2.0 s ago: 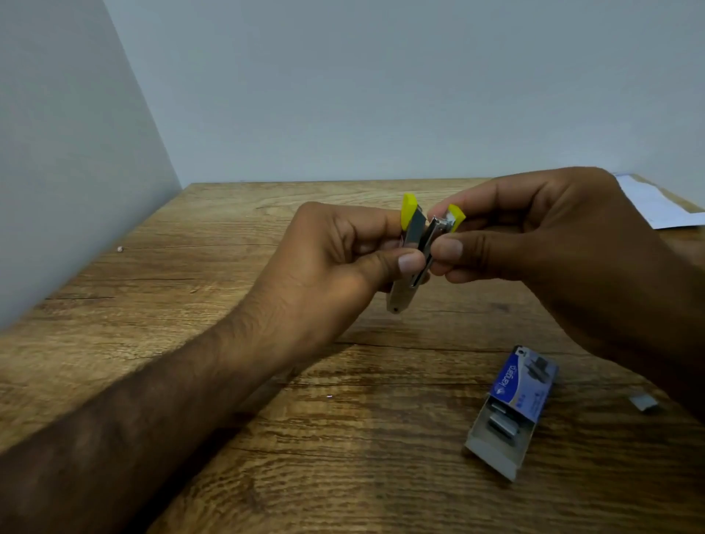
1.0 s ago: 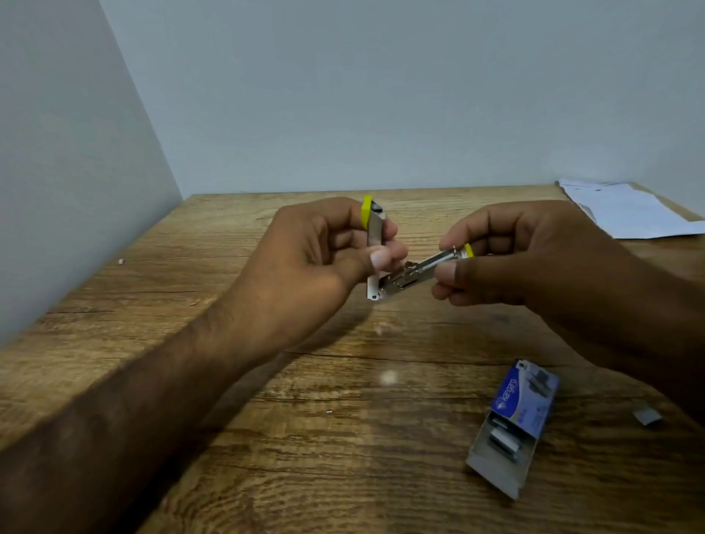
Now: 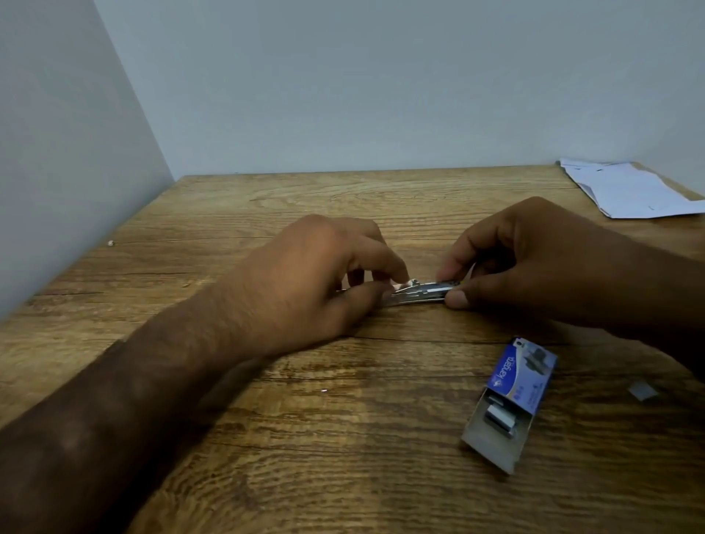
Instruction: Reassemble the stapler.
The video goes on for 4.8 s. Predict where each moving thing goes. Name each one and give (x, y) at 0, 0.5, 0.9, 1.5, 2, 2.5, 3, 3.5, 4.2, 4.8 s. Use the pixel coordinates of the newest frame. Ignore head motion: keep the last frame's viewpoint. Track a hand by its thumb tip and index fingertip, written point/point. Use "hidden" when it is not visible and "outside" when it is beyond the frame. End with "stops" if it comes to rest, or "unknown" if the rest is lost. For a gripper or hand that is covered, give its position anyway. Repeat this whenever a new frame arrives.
metal stapler with yellow tips: (399, 295) (410, 296) (409, 296) (414, 295) (417, 295) (424, 295) (383, 302) (378, 304) stops
left hand: (392, 287)/(411, 282) (401, 301)/(405, 298) (397, 302)/(414, 281) (403, 293)/(419, 277) (407, 296)/(414, 287) (412, 291)/(430, 284) (400, 284)/(418, 276) (391, 289)/(427, 291) (388, 284)/(422, 288) (395, 286)/(400, 285)

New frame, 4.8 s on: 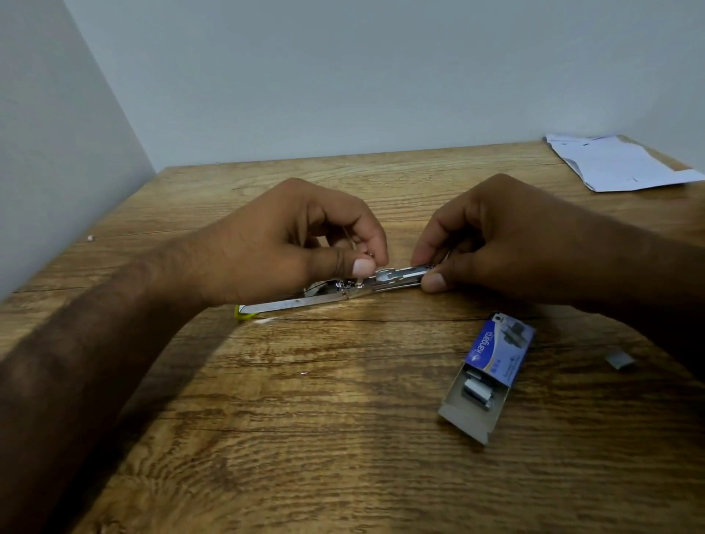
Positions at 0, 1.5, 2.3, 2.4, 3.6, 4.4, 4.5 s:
left hand: (373, 268)/(378, 267) (377, 268)/(382, 249) (376, 269)/(379, 268) (376, 269)/(379, 268) (393, 278)/(396, 270) (392, 273)/(387, 276) (391, 275)/(387, 278)

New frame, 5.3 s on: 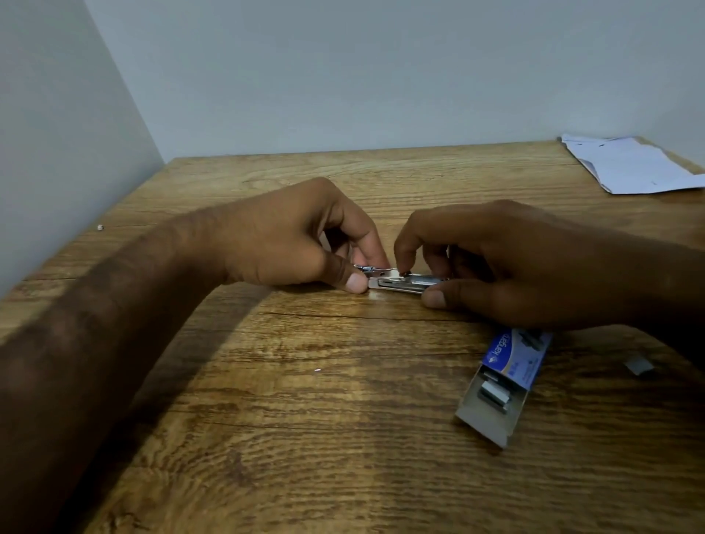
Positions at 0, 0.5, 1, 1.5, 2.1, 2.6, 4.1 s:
metal stapler with yellow tips: (377, 280) (380, 282) (389, 285) (394, 289) (411, 289) (407, 288) (400, 285)
left hand: (366, 287)/(385, 278) (373, 293)/(385, 281) (383, 294)/(398, 282) (388, 295)/(397, 285) (405, 299)/(408, 283) (393, 302)/(404, 269) (391, 299)/(384, 281)
right hand: (420, 302)/(398, 270) (412, 299)/(411, 278) (426, 270)/(393, 275) (429, 271)/(388, 275) (426, 256)/(392, 266) (434, 273)/(404, 274) (434, 269)/(386, 271)

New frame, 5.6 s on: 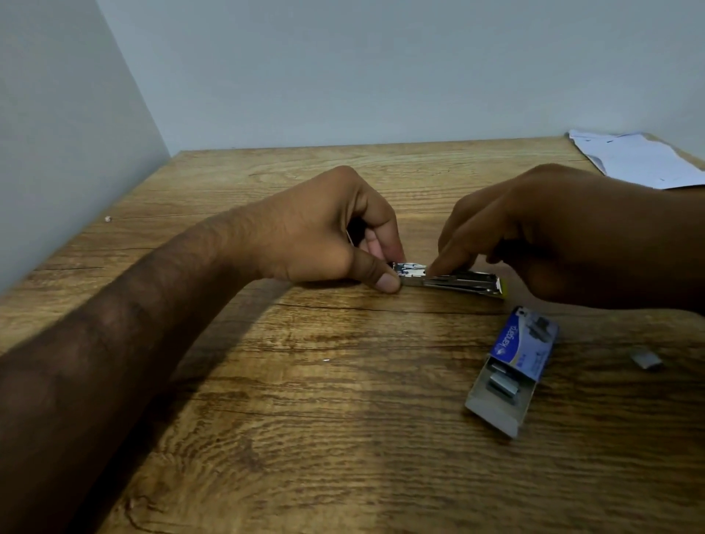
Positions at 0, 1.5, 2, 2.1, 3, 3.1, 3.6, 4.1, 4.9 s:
metal stapler with yellow tips: (408, 275) (417, 270) (434, 271) (432, 270) (385, 285) (386, 289) (387, 277) (394, 273) (393, 276)
left hand: (398, 290)/(402, 270) (426, 285)/(455, 253) (428, 262)/(435, 248) (426, 261)/(434, 246) (401, 268)/(398, 252) (401, 277)/(397, 256) (395, 289)/(396, 267) (392, 276)/(393, 259) (402, 266)/(406, 254)
right hand: (492, 308)/(438, 289) (474, 280)/(433, 221) (460, 272)/(433, 241) (460, 272)/(433, 243) (455, 276)/(452, 257) (454, 275)/(449, 253) (454, 277)/(450, 249) (450, 276)/(413, 256) (452, 275)/(455, 257)

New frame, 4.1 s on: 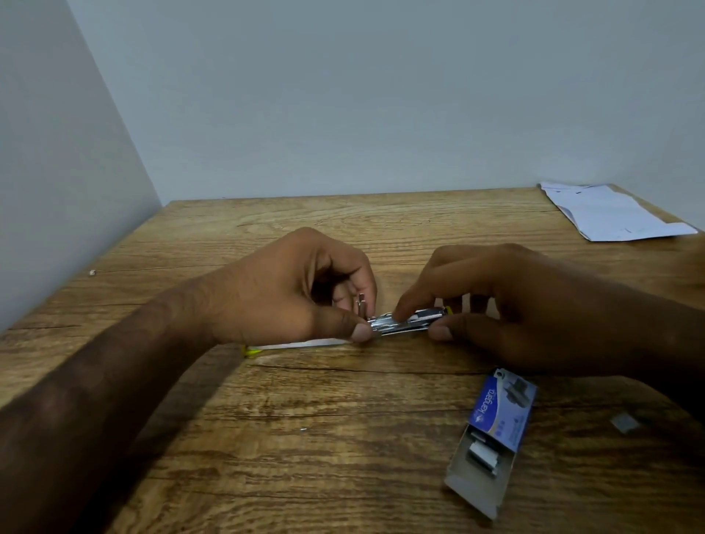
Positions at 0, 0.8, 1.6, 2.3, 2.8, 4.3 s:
metal stapler with yellow tips: (372, 329) (372, 331) (405, 318) (404, 310) (387, 325) (386, 323)
left hand: (371, 331)/(371, 315) (381, 321)/(385, 309) (402, 313)/(392, 311) (400, 300)/(397, 296) (397, 314)/(394, 320) (375, 329)/(382, 318)
right hand: (428, 333)/(390, 314) (431, 330)/(432, 312) (439, 331)/(428, 294) (432, 322)/(431, 305) (395, 313)/(385, 290) (466, 321)/(404, 331)

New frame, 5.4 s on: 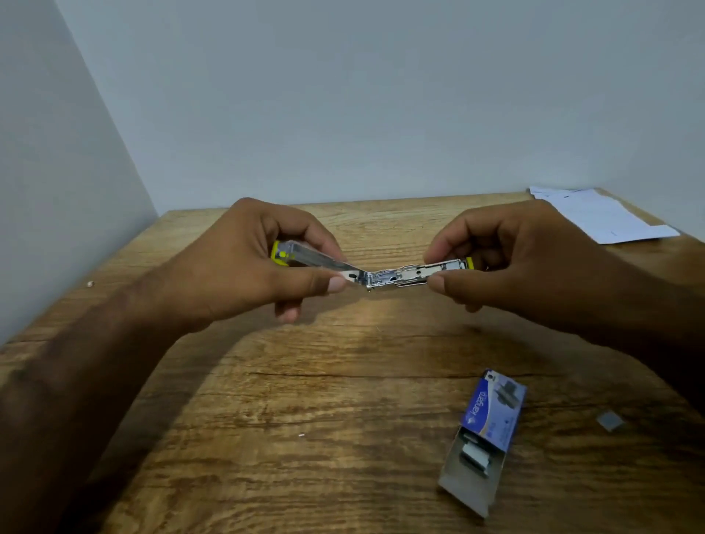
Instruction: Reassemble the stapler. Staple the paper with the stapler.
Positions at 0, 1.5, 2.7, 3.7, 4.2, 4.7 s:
metal stapler with yellow tips: (377, 277) (393, 268) (404, 363) (400, 363) stops
white paper sheets: (598, 216) (598, 216) (598, 216) (606, 206) (488, 233) (387, 270)
left hand: (344, 288)/(342, 271) (404, 272)/(401, 266) (443, 399)/(383, 329) (610, 249)/(578, 244) (483, 268)/(470, 257) (376, 317)/(370, 297)
right hand: (433, 283)/(432, 262) (413, 253)/(402, 213) (394, 341)/(378, 332) (645, 237)/(620, 227) (523, 268)/(505, 252) (417, 303)/(391, 289)

